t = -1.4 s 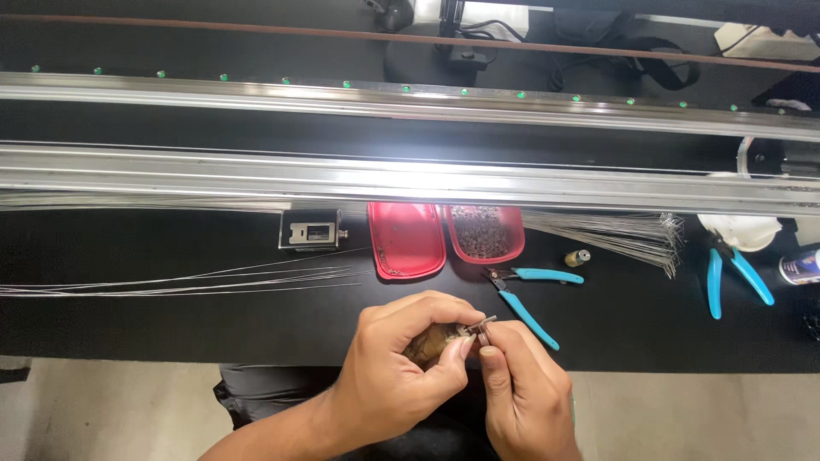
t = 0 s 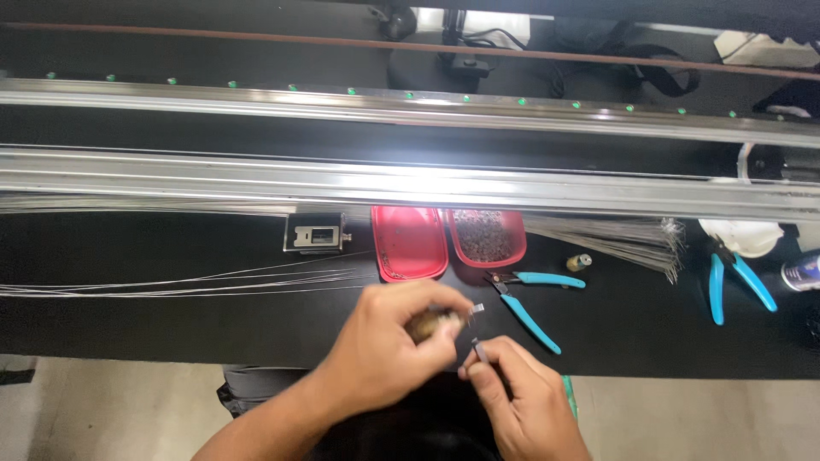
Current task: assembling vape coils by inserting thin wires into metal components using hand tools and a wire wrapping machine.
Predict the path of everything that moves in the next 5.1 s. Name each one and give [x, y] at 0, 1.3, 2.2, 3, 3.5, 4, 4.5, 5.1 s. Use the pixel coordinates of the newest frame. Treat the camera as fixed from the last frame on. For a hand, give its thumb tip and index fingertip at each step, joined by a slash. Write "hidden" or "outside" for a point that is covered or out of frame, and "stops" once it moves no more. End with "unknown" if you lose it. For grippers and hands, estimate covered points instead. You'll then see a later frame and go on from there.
wooden-handled coiling rod: [436, 323] [426, 238] hidden hidden [421, 278] [428, 361] [418, 361] [426, 368]
black-handled pliers: [482, 355] [460, 389] [461, 389] [464, 389] [513, 369] [527, 340] [535, 342] [507, 344]
left hand: [453, 327]/[473, 315] [450, 240]/[452, 242] [415, 245]/[406, 248] [413, 244]/[408, 248] [430, 275]/[435, 259] [465, 355]/[465, 341] [447, 362]/[460, 338] [461, 366]/[477, 343]
right hand: [476, 365]/[470, 372] [437, 394]/[449, 398] [438, 397]/[450, 397] [440, 396]/[453, 399] [476, 354]/[478, 361] [490, 341]/[488, 337] [496, 340]/[496, 335] [488, 346]/[489, 341]

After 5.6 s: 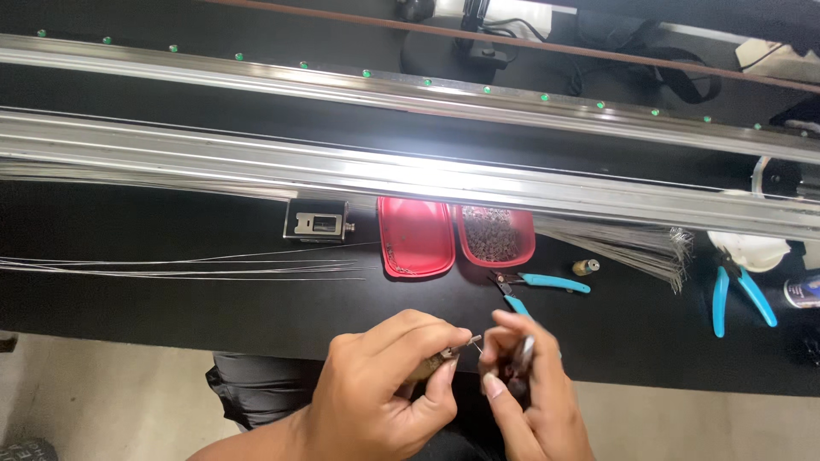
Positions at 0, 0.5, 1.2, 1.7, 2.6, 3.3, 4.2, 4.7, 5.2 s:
wooden-handled coiling rod: [432, 362] [448, 370] [432, 363] [422, 359] [424, 366] [428, 369] [407, 354] [401, 351] [418, 369]
black-handled pliers: [519, 369] [484, 363] [474, 343] [473, 343] [466, 358] [467, 352] [493, 355] [542, 309] [483, 375]
blue-handled wire cutters: [525, 291] [525, 291] [525, 291] [525, 291] [525, 291] [525, 291] [525, 291] [525, 297] [474, 375]
small wire coil piece: [477, 343] [475, 355] [472, 343] [469, 335] [460, 348] [461, 346] [448, 330] [416, 303] [423, 327]
left hand: [442, 358]/[461, 338] [447, 362]/[468, 346] [450, 352]/[466, 327] [443, 349]/[458, 331] [445, 364]/[458, 343] [445, 363]/[456, 343] [436, 341]/[438, 331] [405, 326]/[408, 313] [414, 347]/[419, 327]
right hand: [492, 378]/[494, 317] [493, 374]/[472, 350] [481, 358]/[465, 341] [481, 361]/[461, 338] [473, 368]/[459, 369] [476, 362]/[460, 371] [494, 370]/[488, 361] [512, 320]/[542, 270] [482, 384]/[460, 345]

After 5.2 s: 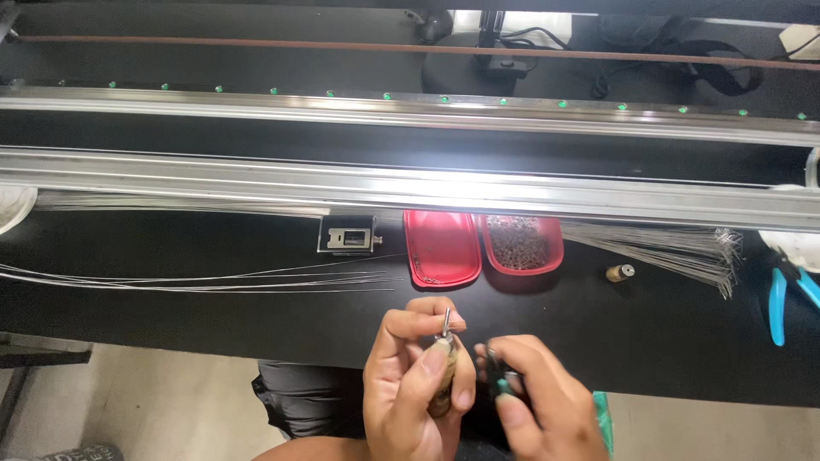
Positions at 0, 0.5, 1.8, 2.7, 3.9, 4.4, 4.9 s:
wooden-handled coiling rod: [442, 374] [450, 380] [438, 365] [483, 381] [497, 390] [463, 400] [465, 401]
black-handled pliers: [510, 382] [497, 372] [571, 334] [523, 428] [529, 431] [605, 433] [566, 416]
blue-handled wire cutters: [500, 382] [484, 366] [556, 317] [557, 303] stops
small wire coil piece: [446, 333] [458, 339] [487, 355] [510, 383] [518, 391] [513, 407] [506, 410]
left hand: [437, 353]/[441, 333] [449, 361]/[449, 344] [466, 369]/[482, 360] [476, 396]/[485, 370] [485, 392]/[493, 378] [480, 419]/[504, 413] [481, 420]/[505, 415]
right hand: [509, 390]/[486, 352] [496, 384]/[472, 341] [539, 328]/[571, 298] [521, 448]/[488, 413] [524, 446]/[504, 431] [536, 411]/[547, 386] [505, 409]/[509, 404]

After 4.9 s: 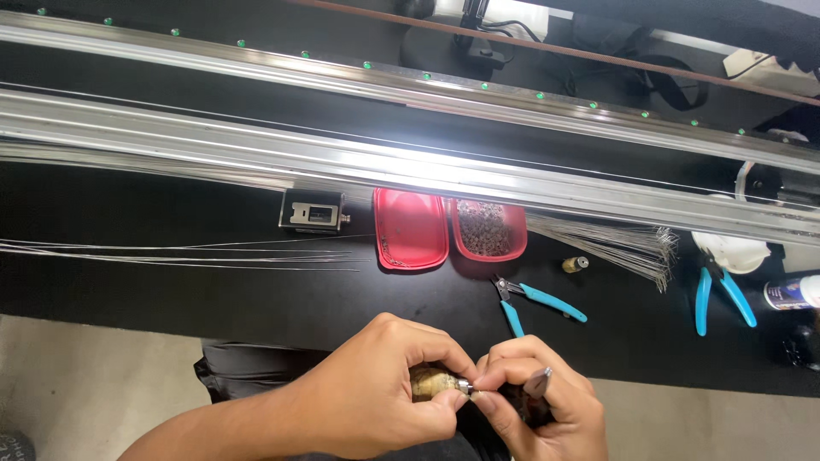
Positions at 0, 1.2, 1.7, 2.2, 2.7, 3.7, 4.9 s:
wooden-handled coiling rod: [436, 383] [343, 265] hidden hidden hidden hidden [331, 310]
black-handled pliers: [533, 397] [533, 290] [549, 300] [549, 300] [549, 300] [552, 304] hidden
left hand: [451, 401]/[474, 396] [343, 286]/[350, 269] [369, 267]/[374, 249] [365, 268]/[373, 246] [365, 268]/[375, 249] [393, 247]/[407, 247] [254, 217]/[282, 219]
right hand: [475, 390]/[478, 386] [519, 305]/[531, 273] [406, 255]/[391, 239] [397, 253]/[387, 246] [430, 247]/[419, 247] [553, 311]/[555, 298] unknown

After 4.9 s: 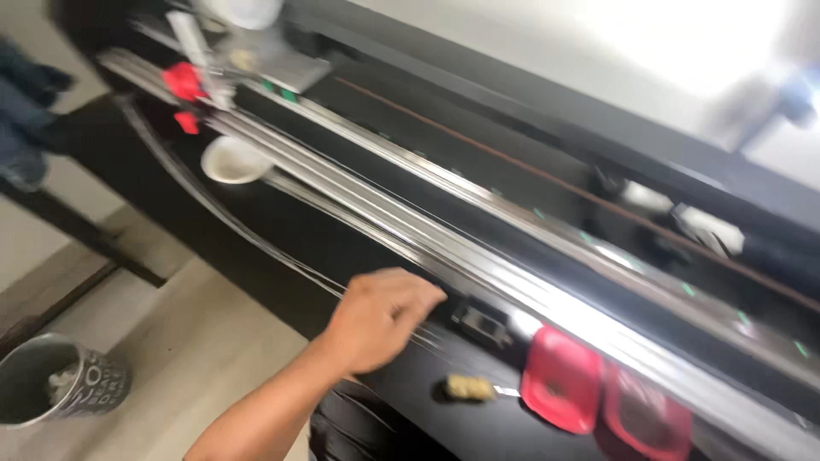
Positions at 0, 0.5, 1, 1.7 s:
left hand: [429, 288]/[443, 293] [50, 162]/[40, 168] [107, 112]/[63, 96] [127, 109]/[81, 87]

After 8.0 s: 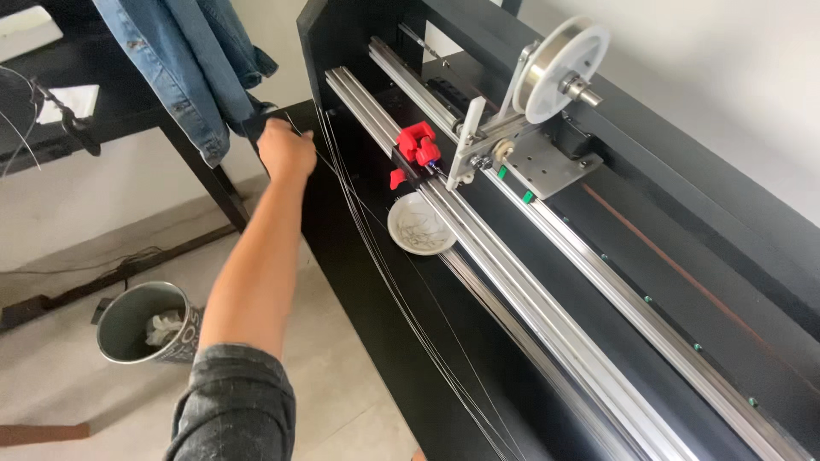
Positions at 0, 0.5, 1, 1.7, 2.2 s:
blue-handled wire cutters: hidden hidden hidden [473, 256] [446, 249]
long thin wire strand: [420, 279] [384, 292] hidden hidden hidden
left hand: [309, 135]/[292, 131] [331, 145]/[315, 127] [429, 181]/[434, 175] [437, 195]/[438, 201] [425, 191]/[435, 195]

